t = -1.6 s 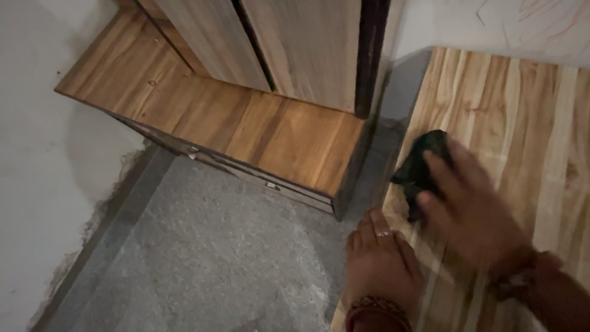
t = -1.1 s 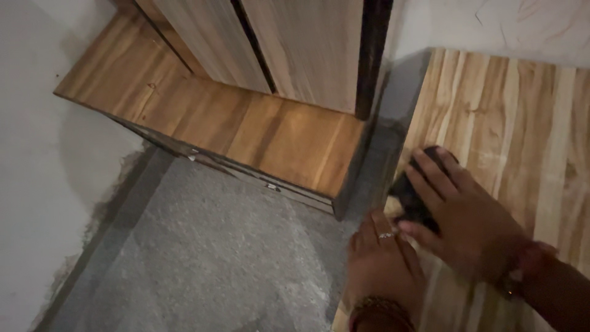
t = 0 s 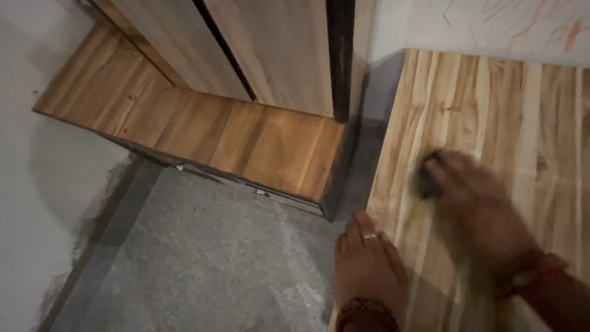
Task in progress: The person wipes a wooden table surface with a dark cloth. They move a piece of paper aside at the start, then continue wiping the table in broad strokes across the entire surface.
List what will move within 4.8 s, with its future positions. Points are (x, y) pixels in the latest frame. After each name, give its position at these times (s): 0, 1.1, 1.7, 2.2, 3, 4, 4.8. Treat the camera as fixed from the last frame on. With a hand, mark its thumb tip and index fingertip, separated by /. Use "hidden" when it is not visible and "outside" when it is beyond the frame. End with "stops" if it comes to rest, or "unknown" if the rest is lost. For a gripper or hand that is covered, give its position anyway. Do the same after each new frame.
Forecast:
dark green cloth: (431, 174) (518, 143) (520, 158) (534, 157) (538, 165) (538, 234) (524, 181)
left hand: (386, 238)/(360, 206) (384, 244)/(367, 199) (391, 238)/(371, 200) (392, 252)/(370, 203) (390, 239)/(375, 205) (386, 239)/(368, 200) (385, 236)/(367, 199)
right hand: (439, 205)/(432, 179) (508, 174)/(518, 145) (510, 184)/(535, 154) (536, 183)/(557, 143) (547, 189)/(566, 154) (522, 277)/(526, 238) (512, 197)/(554, 164)

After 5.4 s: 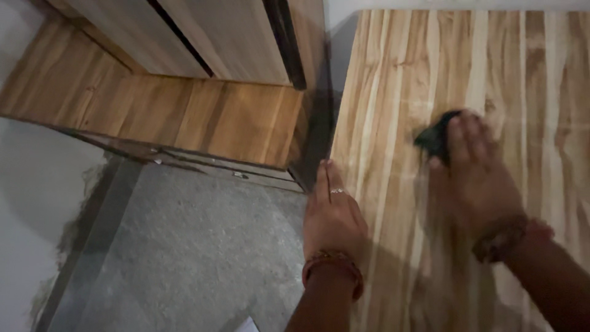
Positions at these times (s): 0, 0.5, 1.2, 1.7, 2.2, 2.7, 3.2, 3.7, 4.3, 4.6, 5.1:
dark green cloth: (442, 136) (428, 142) (385, 183) (357, 201) (335, 187) (322, 190) (322, 138) (305, 218) (324, 199) (326, 266) (332, 255)
left hand: (347, 195)/(328, 161) (345, 198)/(325, 165) (350, 198)/(326, 165) (334, 256)/(312, 214) (340, 270)/(316, 222) (331, 248)/(315, 222) (325, 251)/(312, 228) (327, 274)/(315, 270) (318, 303)/(307, 291) (316, 302)/(305, 291) (310, 302)/(307, 292)
right hand: (431, 162)/(456, 117) (432, 163)/(447, 123) (401, 209)/(394, 168) (377, 228)/(362, 186) (354, 209)/(338, 171) (339, 215)/(323, 174) (324, 142)/(330, 127) (310, 229)/(311, 213) (333, 220)/(332, 181) (345, 293)/(319, 250) (346, 285)/(331, 240)

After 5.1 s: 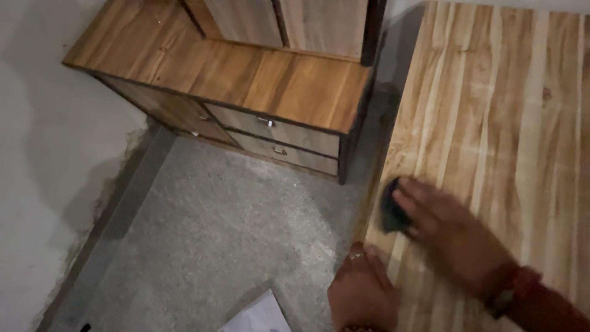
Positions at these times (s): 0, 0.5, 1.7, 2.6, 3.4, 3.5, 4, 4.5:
dark green cloth: (396, 206) (419, 194) (517, 199) (483, 240) (545, 229) (546, 226) (555, 226) (565, 211)
left hand: (372, 249)/(363, 244) (371, 253)/(358, 237) (380, 266)/(372, 245) (377, 265)/(364, 226) (380, 266)/(365, 227) (381, 267)/(365, 226) (377, 260)/(363, 224) (377, 262)/(364, 224)
right hand: (409, 234)/(397, 191) (431, 223)/(427, 181) (525, 219)/(530, 181) (494, 270)/(491, 249) (551, 259)/(572, 222) (551, 254)/(566, 218) (545, 253)/(558, 212) (557, 245)/(574, 211)

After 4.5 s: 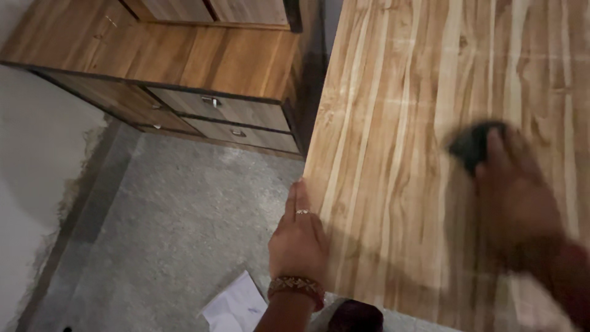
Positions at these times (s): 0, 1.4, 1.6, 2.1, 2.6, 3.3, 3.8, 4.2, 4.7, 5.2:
dark green cloth: (477, 146) (476, 202) (476, 192) (469, 234) (418, 287) (366, 273) (362, 243) (371, 206) (378, 176) (388, 155)
left hand: (312, 214)/(300, 181) (311, 219)/(301, 185) (308, 220)/(299, 187) (305, 221)/(295, 189) (306, 227)/(296, 194) (303, 216)/(301, 204) (302, 215)/(298, 201) (301, 216)/(289, 188) (300, 216)/(285, 186) (308, 215)/(287, 179)
right hand: (472, 178)/(485, 144) (481, 227)/(497, 192) (476, 226)/(497, 190) (473, 259)/(492, 228) (410, 311)/(437, 287) (369, 303)/(384, 274) (366, 270)/(385, 238) (366, 233)/(383, 214) (370, 198)/(398, 171) (382, 179)/(408, 150)

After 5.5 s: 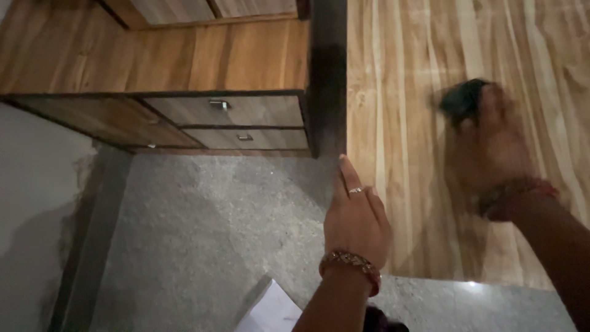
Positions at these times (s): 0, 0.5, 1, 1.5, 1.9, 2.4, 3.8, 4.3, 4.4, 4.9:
dark green cloth: (465, 101) (434, 71) (390, 68) (353, 74) (337, 149) (347, 101) hidden (399, 245) (400, 249) (393, 173)
left hand: (369, 190)/(339, 159) (367, 183)/(338, 153) (366, 187)/(339, 159) (366, 186)/(337, 157) (357, 193)/(325, 163) (349, 181)/(325, 159) (321, 212)/(351, 220) (347, 219)/(358, 229) (350, 227)/(359, 235) (345, 226)/(356, 243)
right hand: (460, 122)/(483, 85) (435, 87)/(450, 51) (392, 82)/(397, 43) (355, 89)/(353, 51) (352, 169)/(340, 149) (351, 123)/(342, 97) (348, 298)/(330, 271) (420, 235)/(456, 191) (392, 267)/(403, 209) (362, 193)/(376, 147)

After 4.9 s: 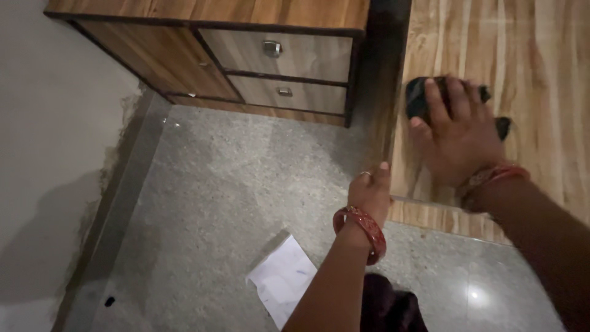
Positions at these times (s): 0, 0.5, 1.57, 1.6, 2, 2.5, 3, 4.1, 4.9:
dark green cloth: (444, 106) (519, 179) (529, 155) (512, 153) outside outside outside outside outside
left hand: (384, 163)/(390, 183) (386, 163)/(395, 179) (437, 161)/(434, 121) (440, 160)/(437, 119) (460, 154)/(459, 116) (544, 173)/(544, 135) (570, 169)/(572, 134) outside outside
right hand: (413, 121)/(431, 81) (510, 206)/(525, 167) (499, 173)/(527, 142) (484, 171)/(507, 138) outside (572, 199)/outside outside outside outside

